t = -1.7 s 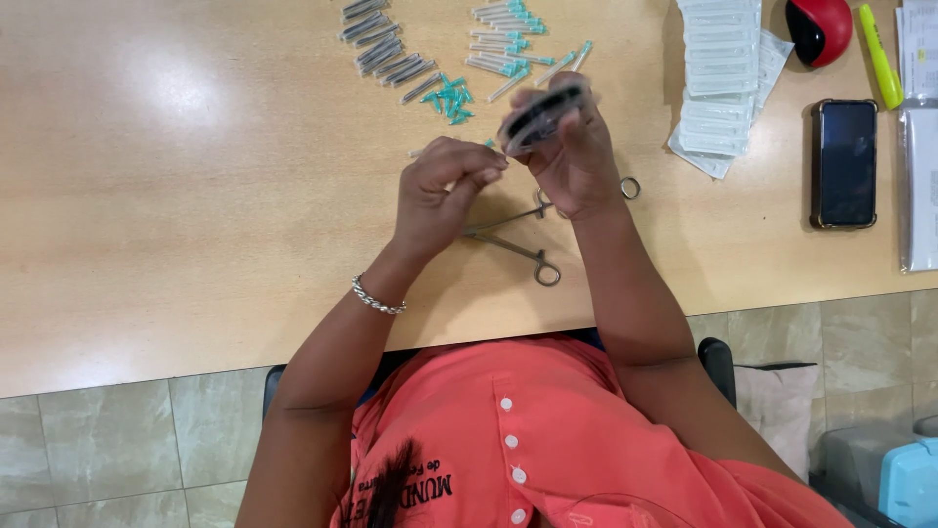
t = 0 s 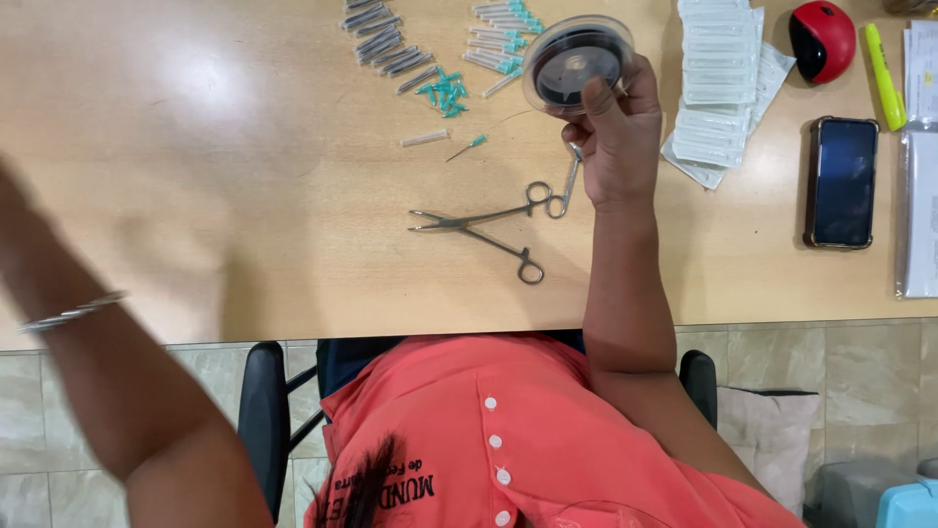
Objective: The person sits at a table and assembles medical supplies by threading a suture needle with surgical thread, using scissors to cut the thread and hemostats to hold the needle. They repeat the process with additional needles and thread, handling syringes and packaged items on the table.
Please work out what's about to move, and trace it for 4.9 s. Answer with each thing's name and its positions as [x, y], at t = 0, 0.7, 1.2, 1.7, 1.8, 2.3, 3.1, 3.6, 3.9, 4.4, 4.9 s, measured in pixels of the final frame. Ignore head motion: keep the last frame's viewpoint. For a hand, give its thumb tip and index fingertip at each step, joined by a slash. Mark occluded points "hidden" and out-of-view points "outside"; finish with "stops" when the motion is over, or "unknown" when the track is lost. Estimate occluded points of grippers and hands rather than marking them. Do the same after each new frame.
clear spool of black thread: [577, 67] [635, 67] [616, 78] stops
length of thin black thread: [491, 123] [367, 110] [368, 114] [368, 117] [368, 117] [366, 118] [352, 114] [342, 110] [356, 123] [369, 124] [448, 138]
small steel scissors: [569, 179] [569, 179] [569, 179] [616, 167] [615, 171] [604, 154] hidden hidden hidden hidden hidden
needle with teal hub: [466, 148] [466, 148] [466, 148] [466, 148] [466, 148] [466, 148] [466, 148] [466, 148] [452, 134] [426, 105] [392, 69]
left hand: [55, 43]/[3, 35] [565, 109]/[566, 113] [560, 125]/[554, 127] [558, 125]/[556, 122] [557, 125]/[556, 122] [556, 120]/[553, 118] [516, 91]/[517, 95] [469, 109]/[479, 113] [475, 140]/[471, 146] [465, 146]/[466, 151] [384, 67]/[382, 61]
right hand: [589, 80]/[602, 63] [644, 64]/[655, 76] [609, 123]/[652, 109] [617, 212]/[628, 189] [617, 213]/[630, 192] [588, 168]/[586, 193] [559, 126]/[563, 115] [526, 114]/[536, 115] [531, 175]/[527, 156] [527, 165]/[532, 151] [551, 85]/[550, 82]

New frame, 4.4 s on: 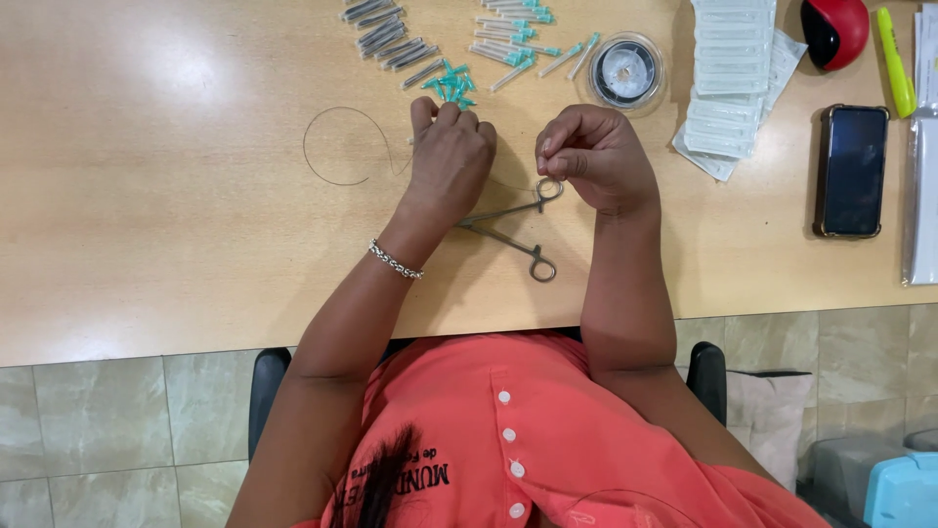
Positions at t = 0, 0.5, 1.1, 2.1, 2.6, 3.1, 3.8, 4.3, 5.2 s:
length of thin black thread: [378, 128] [459, 139] [465, 124] [466, 127] [467, 131] [468, 135] [469, 136] [480, 148] [468, 132]
needle with teal hub: [443, 108] [411, 75] [441, 82] [443, 90] [439, 91] [446, 94] [447, 96] [448, 96] [436, 91]
left hand: [473, 144]/[475, 150] [399, 70]/[395, 64] [431, 79]/[425, 85] [434, 84]/[431, 81] [434, 83]/[424, 84] [440, 86]/[430, 88] [441, 87]/[433, 88] [443, 88]/[434, 88] [430, 81]/[423, 86]
right hand: [543, 166]/[547, 152] [566, 82]/[565, 79] [509, 112]/[507, 117] [499, 114]/[496, 118] [492, 126]/[497, 133] [495, 123]/[497, 129] [494, 124]/[497, 133] [482, 125]/[494, 113] [482, 125]/[491, 120]

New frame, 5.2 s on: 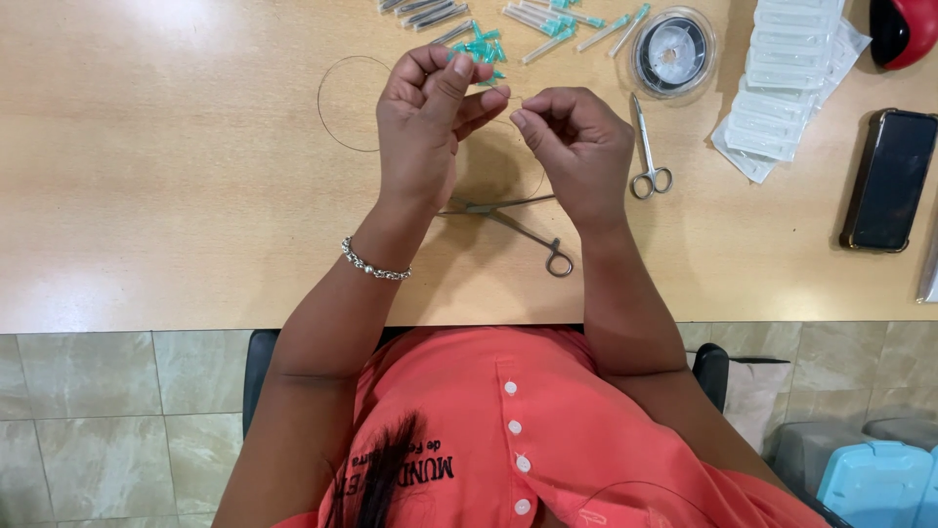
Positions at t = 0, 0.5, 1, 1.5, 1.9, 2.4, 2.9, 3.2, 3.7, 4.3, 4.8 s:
length of thin black thread: [501, 120] [501, 118] [516, 109] [509, 141] [512, 109] [405, 96] [408, 96] [560, 102] [520, 90] [574, 84] [531, 90]
needle with teal hub: [473, 73] [472, 73] [480, 77] [484, 83] [472, 74] [532, 137] [533, 141] [527, 148] stops
left hand: [467, 60]/[457, 63] [463, 60]/[454, 63] [471, 66]/[460, 65] [477, 70]/[466, 72] [462, 60]/[455, 63] [540, 137]/[530, 131] [539, 141]/[535, 138] [532, 136]/[538, 114] [534, 135]/[532, 122] [539, 142]/[525, 127] [534, 136]/[526, 124]
right hand: [518, 113]/[529, 108] [517, 116]/[526, 109] [511, 126]/[535, 100] [513, 118]/[526, 108] [512, 122]/[539, 101] [540, 103]/[541, 102] [528, 114]/[532, 112] [779, 47]/[765, 45] [526, 109]/[523, 93] [653, 48]/[649, 56] [640, 45]/[645, 44]

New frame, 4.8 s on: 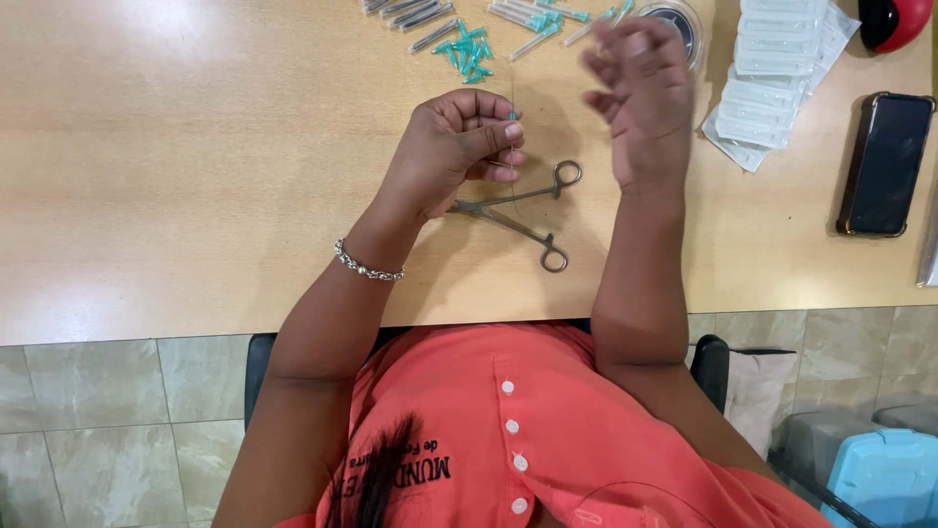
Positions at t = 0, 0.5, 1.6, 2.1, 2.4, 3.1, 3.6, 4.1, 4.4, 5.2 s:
length of thin black thread: [514, 85] [509, 57] [589, 71] [511, 66] [501, 88] [500, 102] [503, 101] [498, 102] [496, 95] [508, 88]
curved steel hemostat: [503, 210] [503, 210] [503, 210] [503, 210] [503, 210] [496, 213] [515, 213] [469, 142] [456, 118] [464, 115]
needle with teal hub: [513, 142] [518, 146] [518, 145] [484, 115] [406, 60] [423, 44] [427, 40] [446, 42] [447, 42] [457, 40]
left hand: [519, 131]/[511, 119] [526, 138]/[527, 126] [526, 138]/[524, 123] [480, 93]/[480, 82] [387, 34]/[384, 32] [413, 50]/[406, 47] [416, 46]/[407, 44] [417, 55]/[410, 51] [424, 51]/[420, 47] [431, 50]/[438, 48]
right hand: [621, 34]/[627, 34] [522, 103]/[522, 89] [616, 40]/[620, 31] [559, 121]/[580, 44] [699, 96]/[712, 29] [560, 262]/[546, 197] [578, 250]/[576, 227] [450, 246]/[457, 218] [440, 222]/[455, 205] [441, 212]/[471, 206]

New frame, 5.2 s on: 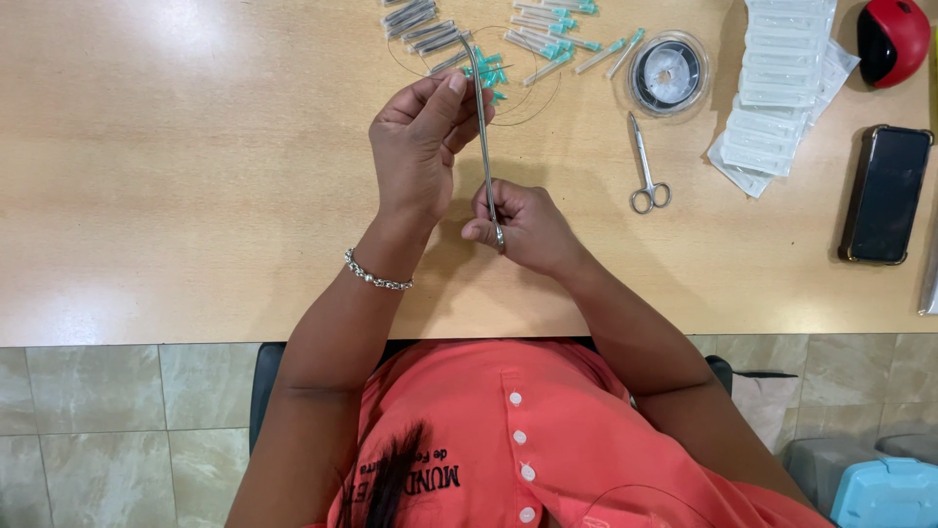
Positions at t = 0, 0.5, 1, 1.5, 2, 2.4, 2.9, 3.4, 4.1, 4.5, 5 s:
length of thin black thread: [531, 117] [530, 118] [531, 116] [529, 115] [531, 118] [517, 131] [540, 118] [537, 113] hidden hidden [740, 183]
curved steel hemostat: [485, 139] [485, 141] [489, 143] [490, 143] [510, 153] [513, 212] [507, 231] stops
needle with teal hub: [485, 72] [485, 73] [481, 81] [495, 86] [490, 76] [433, 56] [505, 117] [547, 163] hidden hidden hidden
left hand: [461, 80]/[466, 78] [462, 82]/[468, 83] [461, 86]/[476, 92] [470, 94]/[472, 99] [465, 93]/[470, 88] [421, 67]/[430, 72] [492, 118]/[503, 121] [538, 163]/[539, 166] [152, 16]/[159, 3] [486, 98]/[480, 73] [529, 132]/[520, 159]
right hand: [460, 231]/[488, 225] [461, 229]/[492, 226] [488, 245]/[496, 243] [453, 218]/[494, 208] [480, 262]/[491, 226] [538, 283]/[558, 227] [543, 260]/[549, 215] [550, 167]/[556, 165] unknown

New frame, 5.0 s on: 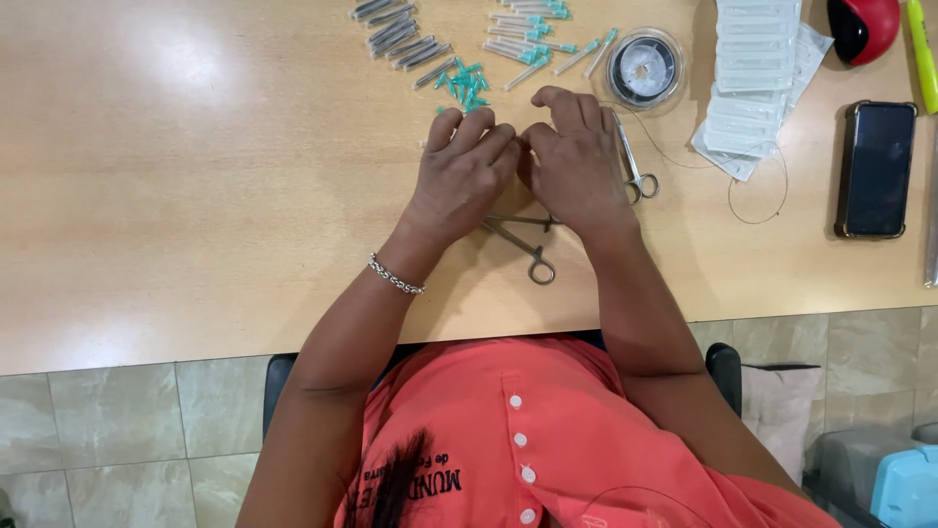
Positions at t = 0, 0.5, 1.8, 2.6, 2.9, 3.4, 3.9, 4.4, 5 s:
length of thin black thread: [718, 164] [703, 150] [707, 155] [705, 159] [704, 159] [660, 149] [661, 140] [723, 206] [724, 209]
curved steel hemostat: [506, 230] [506, 230] [506, 230] [506, 230] [506, 230] [506, 230] [495, 225] [531, 228] [550, 206]
needle with teal hub: hidden [521, 135] [525, 150] [526, 151] [525, 152] [489, 120] [479, 113] [477, 110] [545, 167]
left hand: [506, 129]/[500, 156] [503, 137]/[504, 135] [518, 159]/[521, 154] [520, 161]/[521, 156] [519, 161]/[522, 157] [489, 130]/[491, 128] [477, 126]/[481, 121] [470, 119]/[478, 110] [539, 168]/[539, 157]
right hand: [528, 148]/[536, 151] [537, 138]/[545, 137] [531, 129]/[528, 138] [533, 127]/[531, 136] [534, 125]/[531, 135] [526, 270]/[526, 208] [546, 271]/[539, 217] [576, 272]/[582, 251] [576, 307]/[507, 276]

